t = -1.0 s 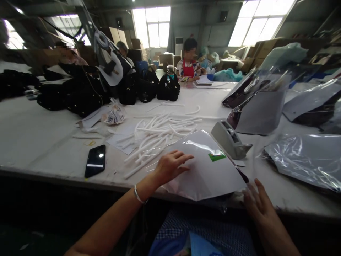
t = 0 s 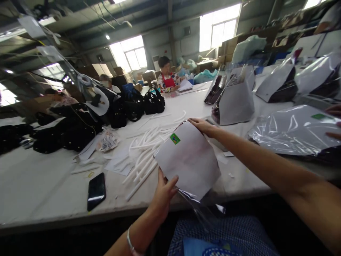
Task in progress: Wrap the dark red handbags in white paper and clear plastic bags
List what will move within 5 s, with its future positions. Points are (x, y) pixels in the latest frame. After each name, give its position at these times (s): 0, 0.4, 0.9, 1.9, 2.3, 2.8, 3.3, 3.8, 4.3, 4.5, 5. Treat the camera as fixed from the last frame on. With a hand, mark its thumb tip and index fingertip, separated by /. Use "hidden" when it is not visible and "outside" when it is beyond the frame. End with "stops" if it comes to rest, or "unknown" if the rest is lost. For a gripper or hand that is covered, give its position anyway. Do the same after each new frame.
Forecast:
dark red handbag wrapped in white paper and clear plastic with a green sticker: (188, 161) (193, 155) stops
left hand: (175, 174)/(162, 159) (168, 174)/(158, 158) (172, 167)/(177, 154) (178, 189)/(183, 187) (180, 189)/(184, 189) (173, 191)/(182, 188) (174, 186)/(183, 184) (176, 176)/(180, 176) (176, 176)/(181, 174) (179, 181)/(183, 175) (184, 179)/(189, 179)
right hand: (185, 120)/(186, 120) (202, 130)/(207, 119) (216, 160)/(217, 146) (208, 209)/(199, 202) (208, 207)/(198, 200) (203, 204)/(195, 197) (206, 203)/(195, 196) (211, 197)/(204, 186) (215, 196)/(208, 190) (217, 193)/(210, 188) (217, 193)/(213, 188)

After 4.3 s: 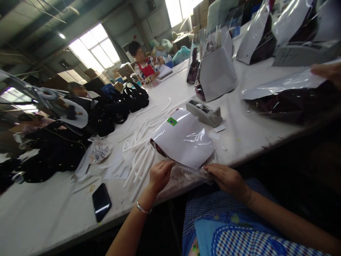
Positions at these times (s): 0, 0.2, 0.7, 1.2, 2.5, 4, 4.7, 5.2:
left hand: (171, 165)/(176, 163) (175, 169)/(178, 163) (179, 167)/(184, 165) (180, 158)/(180, 155) (194, 159)/(194, 150) stops
right hand: (212, 173)/(205, 170) (213, 170)/(206, 167) (213, 169)/(209, 166) (210, 159)/(209, 149) (212, 152)/(205, 146) (224, 113)/(225, 115) (226, 122)/(230, 125) (196, 145)/(199, 145)

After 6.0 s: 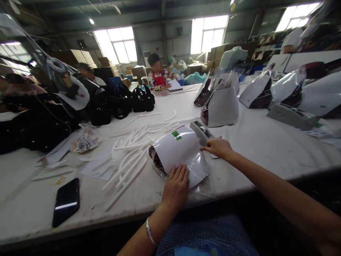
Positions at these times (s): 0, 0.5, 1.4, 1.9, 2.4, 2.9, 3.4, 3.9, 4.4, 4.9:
dark red handbag wrapped in white paper and clear plastic with a green sticker: (179, 156) (179, 156) (179, 155) (177, 155) (178, 156) (180, 156) (175, 147) (182, 148) (189, 163) (193, 166)
left hand: (188, 180)/(189, 170) (188, 180)/(190, 169) (188, 181)/(190, 170) (188, 181)/(190, 170) (188, 181)/(190, 170) (186, 183)/(191, 176) (177, 167)/(180, 157) (190, 174)/(192, 159) (143, 154)/(151, 153) (162, 186)/(162, 173)
right hand: (200, 148)/(208, 150) (210, 130)/(211, 134) (219, 153)/(220, 156) (194, 172)/(197, 172) (199, 164)/(214, 167) (206, 170)/(205, 167) (198, 151)/(200, 155) (207, 142)/(197, 146) (203, 162)/(202, 162) (208, 154)/(208, 147)

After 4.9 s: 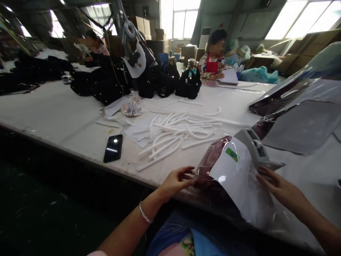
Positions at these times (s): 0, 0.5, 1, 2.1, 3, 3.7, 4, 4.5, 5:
dark red handbag wrapped in white paper and clear plastic with a green sticker: (232, 178) (220, 174) (211, 171) (213, 172) (224, 179) (226, 166) (229, 172) (235, 184) (235, 187)
left hand: (197, 181)/(195, 167) (188, 176)/(189, 176) (178, 171)/(181, 180) (196, 172)/(196, 173) (199, 187)/(202, 174) (203, 188)/(205, 175) unknown
right hand: (255, 174)/(256, 166) (226, 178)/(218, 159) (196, 182)/(191, 172) (201, 190)/(192, 179) (247, 155)/(243, 150) unknown

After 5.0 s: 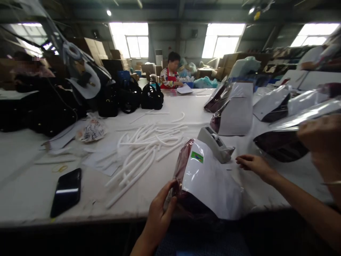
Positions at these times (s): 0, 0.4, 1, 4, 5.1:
dark red handbag wrapped in white paper and clear plastic with a green sticker: (205, 181) (191, 185) (188, 186) (219, 205) (215, 189)
left hand: (175, 195)/(175, 180) (170, 186)/(169, 170) (168, 188)/(168, 167) (180, 183)/(191, 187) (167, 173)/(173, 177)
right hand: (233, 155)/(235, 159) (174, 176)/(163, 164) (171, 180)/(158, 172) unknown

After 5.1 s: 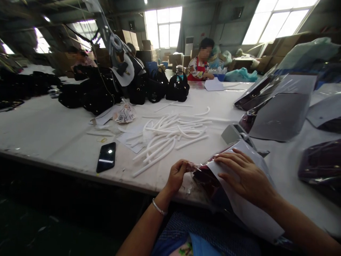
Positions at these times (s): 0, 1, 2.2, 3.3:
dark red handbag wrapped in white paper and clear plastic with a green sticker: (237, 188) (232, 183) (240, 184) (231, 184)
left hand: (187, 162)/(192, 167) (208, 157)/(208, 161) (204, 171)/(208, 164) (199, 164)/(204, 160)
right hand: (219, 173)/(213, 160) (203, 174)/(199, 165) (244, 137)/(248, 142) (244, 145)/(241, 143)

